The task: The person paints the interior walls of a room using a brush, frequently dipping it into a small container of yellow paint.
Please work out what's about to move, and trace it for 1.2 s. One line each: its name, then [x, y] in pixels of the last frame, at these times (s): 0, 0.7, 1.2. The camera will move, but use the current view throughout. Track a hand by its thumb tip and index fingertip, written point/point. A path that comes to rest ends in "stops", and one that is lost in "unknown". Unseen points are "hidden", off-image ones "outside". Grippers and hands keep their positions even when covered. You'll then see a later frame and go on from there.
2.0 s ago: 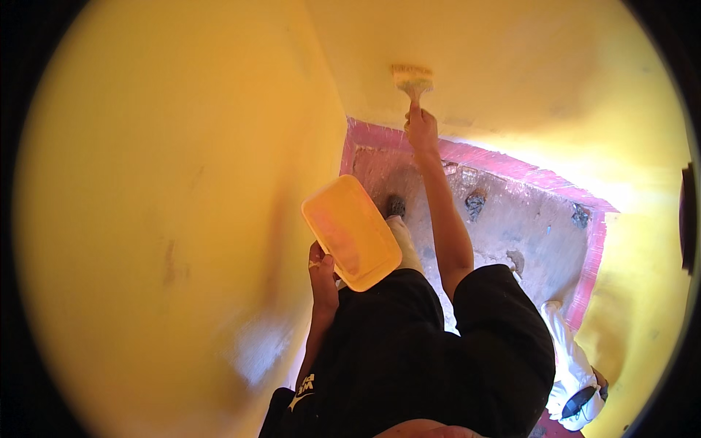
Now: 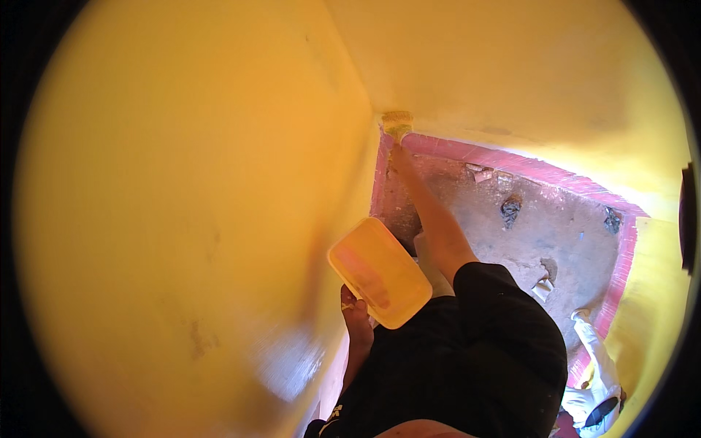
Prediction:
wide paint brush: [396, 128] [387, 39] [419, 210]
rectangular plastic container of yellow paint: [379, 273] [379, 256] [382, 239]
left hand: [362, 296]/[359, 271] [359, 280]/[361, 262] [364, 261]/[366, 249]
right hand: [394, 140]/[389, 151] [398, 80]/[389, 100] [467, 256]/[458, 238]

